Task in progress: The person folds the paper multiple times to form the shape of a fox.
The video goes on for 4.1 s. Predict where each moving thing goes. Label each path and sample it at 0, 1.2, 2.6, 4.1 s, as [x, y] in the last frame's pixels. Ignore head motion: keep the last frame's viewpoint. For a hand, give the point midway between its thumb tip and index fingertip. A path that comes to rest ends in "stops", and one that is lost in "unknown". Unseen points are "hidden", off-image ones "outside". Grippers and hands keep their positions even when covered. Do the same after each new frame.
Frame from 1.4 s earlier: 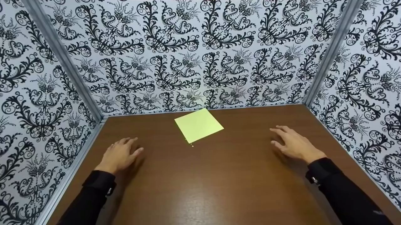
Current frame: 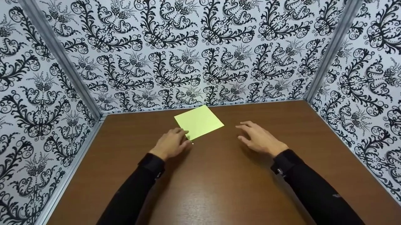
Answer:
yellow square sheet of origami paper: [199, 122] [199, 126] [209, 139] [209, 147]
left hand: [190, 139] [197, 148] [207, 167] [202, 160]
right hand: [239, 133] [227, 136] [228, 141] [230, 153]

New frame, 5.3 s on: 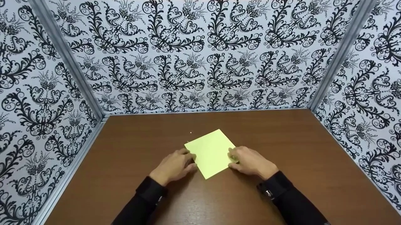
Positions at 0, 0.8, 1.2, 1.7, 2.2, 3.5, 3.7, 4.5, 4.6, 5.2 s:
left hand: [197, 163] [195, 157] [194, 164] [196, 172] [199, 172] [198, 166] [197, 165] [193, 147] [193, 147] [195, 142]
right hand: [234, 165] [234, 169] [236, 166] [235, 161] [229, 157] [225, 166] stops

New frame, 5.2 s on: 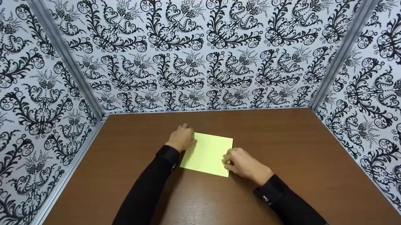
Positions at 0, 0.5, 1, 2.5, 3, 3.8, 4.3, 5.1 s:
yellow square sheet of origami paper: [209, 153] [208, 153] [209, 153] [213, 156] [217, 157] [221, 155] stops
left hand: [195, 142] [195, 139] [194, 139] [202, 149] [209, 157] [214, 168] stops

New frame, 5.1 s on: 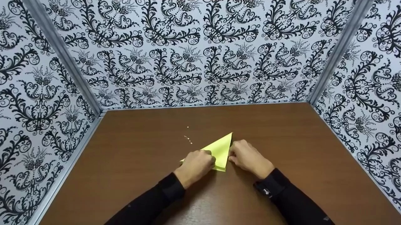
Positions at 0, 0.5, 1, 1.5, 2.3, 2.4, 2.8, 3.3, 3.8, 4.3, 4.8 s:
left hand: [212, 166] [211, 166] [212, 168] [212, 169] [212, 169] [213, 170] [214, 163] [210, 156] [208, 155] [205, 159] [211, 164]
right hand: [231, 161] [224, 165] stops

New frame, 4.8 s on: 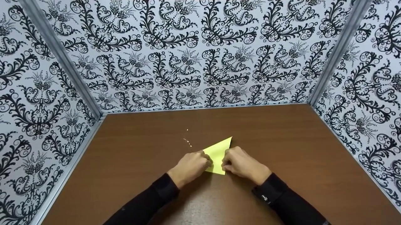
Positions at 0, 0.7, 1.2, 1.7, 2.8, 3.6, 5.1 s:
right hand: [224, 170] [225, 165] [219, 145] [211, 152] [208, 150] [211, 149] [222, 143]

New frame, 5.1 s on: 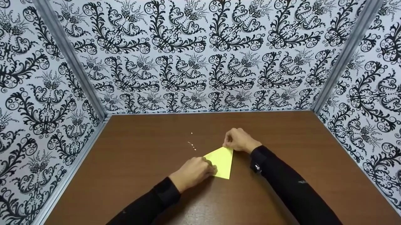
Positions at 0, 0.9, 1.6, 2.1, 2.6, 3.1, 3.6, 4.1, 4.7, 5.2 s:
left hand: [215, 176] [214, 175] [216, 174] [213, 175] [213, 176] [213, 176] [211, 160] [209, 158] [206, 160] [202, 162]
right hand: [226, 147] [237, 142] [239, 139] [228, 153] [224, 164] stops

